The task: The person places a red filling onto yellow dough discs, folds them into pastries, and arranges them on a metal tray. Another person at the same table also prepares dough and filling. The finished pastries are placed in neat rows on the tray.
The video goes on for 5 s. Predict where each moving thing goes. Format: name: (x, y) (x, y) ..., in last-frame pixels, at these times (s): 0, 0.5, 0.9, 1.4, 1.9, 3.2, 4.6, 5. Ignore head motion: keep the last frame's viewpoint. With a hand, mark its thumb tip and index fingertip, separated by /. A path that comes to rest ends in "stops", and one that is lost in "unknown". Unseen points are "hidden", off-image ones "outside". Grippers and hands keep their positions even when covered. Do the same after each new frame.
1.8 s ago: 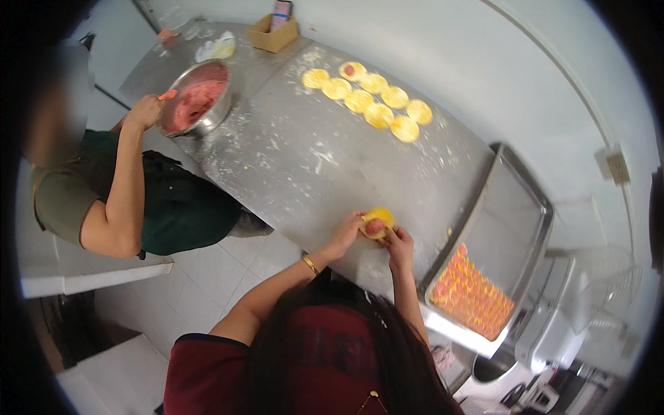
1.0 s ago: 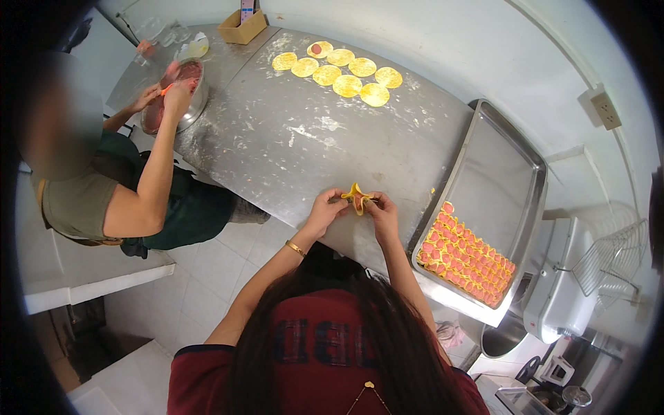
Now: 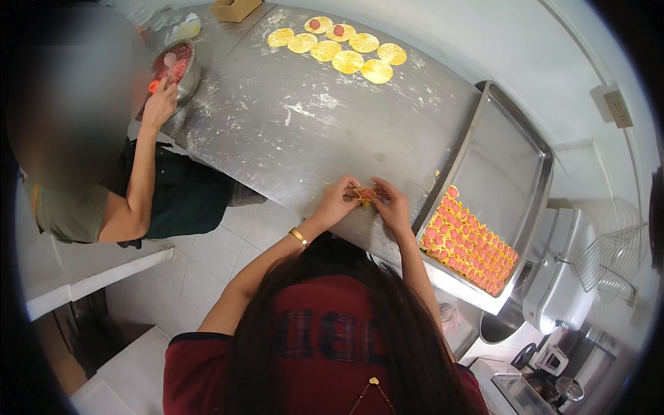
yellow dough disc with red filling: (365, 195) (370, 198) (371, 198) (376, 195) (373, 190) (459, 198) stops
left hand: (358, 201)/(358, 188) (364, 206)/(364, 193) (368, 207)/(363, 196) (368, 200)/(367, 189) (366, 193)/(366, 184) (338, 229)/(343, 221) (312, 35)/(309, 37) (308, 36)/(313, 35)
right hand: (373, 202)/(374, 178) (378, 203)/(376, 189) (380, 205)/(375, 189) (382, 199)/(382, 183) (379, 196)/(378, 180) (460, 200)/(453, 188) (407, 237)/(406, 220) (405, 218)/(403, 200)

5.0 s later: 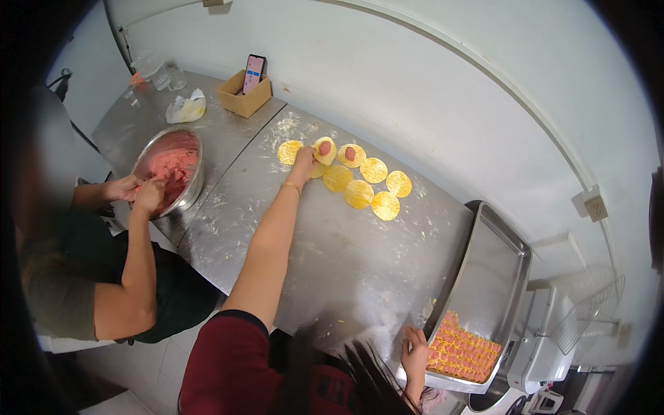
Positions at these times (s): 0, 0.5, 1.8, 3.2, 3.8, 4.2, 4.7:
yellow dough disc with red filling: (325, 150) (378, 307) (379, 334) (386, 341) stops
left hand: (316, 151)/(321, 149) (361, 295)/(369, 290) (362, 332)/(363, 325) (378, 337)/(376, 328) stops
right hand: (407, 342)/(406, 328) (388, 305)/(383, 297) (377, 331)/(378, 320) (388, 335)/(384, 325) (392, 332)/(390, 323) (391, 332)/(389, 321) (386, 332)/(383, 324)

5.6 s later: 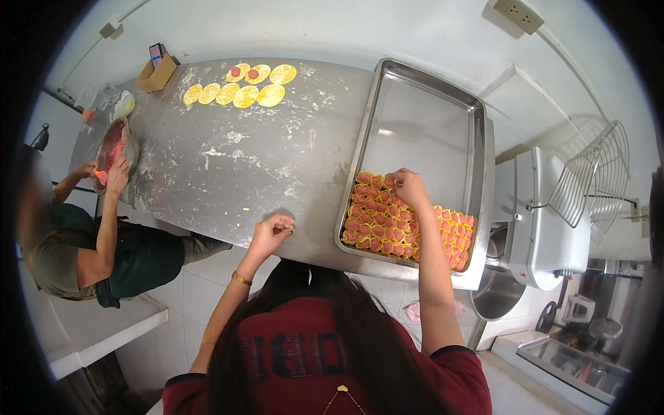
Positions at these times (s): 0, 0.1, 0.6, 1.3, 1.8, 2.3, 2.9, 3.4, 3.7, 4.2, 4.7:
yellow dough disc with red filling: (238, 73) (238, 73) (238, 73) (240, 76) (238, 71) (248, 143) (274, 230) (286, 231) (279, 229) (281, 219) (289, 211)
left hand: (289, 231)/(290, 223) (289, 231)/(290, 224) (244, 126)/(243, 127) (231, 81)/(228, 84) (225, 70)/(231, 68) (231, 140)/(242, 137) (255, 226)/(266, 220) (270, 225)/(280, 220) (266, 224)/(275, 217) (270, 214)/(280, 205) (275, 213)/(282, 203)
right hand: (397, 187)/(387, 177) (397, 187)/(387, 178) (402, 193)/(393, 179) (397, 193)/(384, 179) (397, 192)/(392, 184) (393, 185)/(380, 175) (395, 182)/(384, 173) (398, 178)/(386, 169) (399, 178)/(383, 169) (389, 175)/(382, 160) (304, 206)/(302, 203)

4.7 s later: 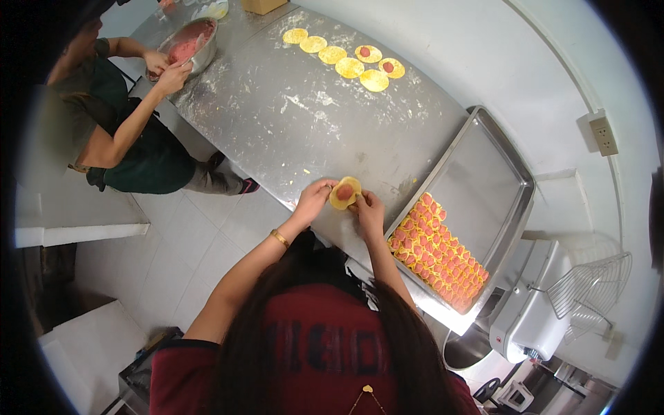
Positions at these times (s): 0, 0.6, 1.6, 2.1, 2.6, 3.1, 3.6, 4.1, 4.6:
yellow dough disc with red filling: (345, 193) (349, 190) (350, 202) (347, 201) (350, 200) (348, 197) (361, 199) (448, 218) (443, 215)
left hand: (328, 188)/(337, 182) (339, 193)/(339, 188) (343, 207)/(345, 195) (345, 209)/(345, 200) (346, 208)/(345, 198) (347, 205)/(346, 194) (333, 202)/(338, 192) (324, 207)/(328, 199) (326, 212)/(330, 207)
right hand: (356, 195)/(354, 190) (357, 197)/(359, 188) (359, 206)/(356, 192) (357, 205)/(354, 198) (360, 207)/(356, 197) (360, 207)/(355, 196) (366, 205)/(367, 192) (446, 223)/(450, 213) (446, 218)/(442, 206)

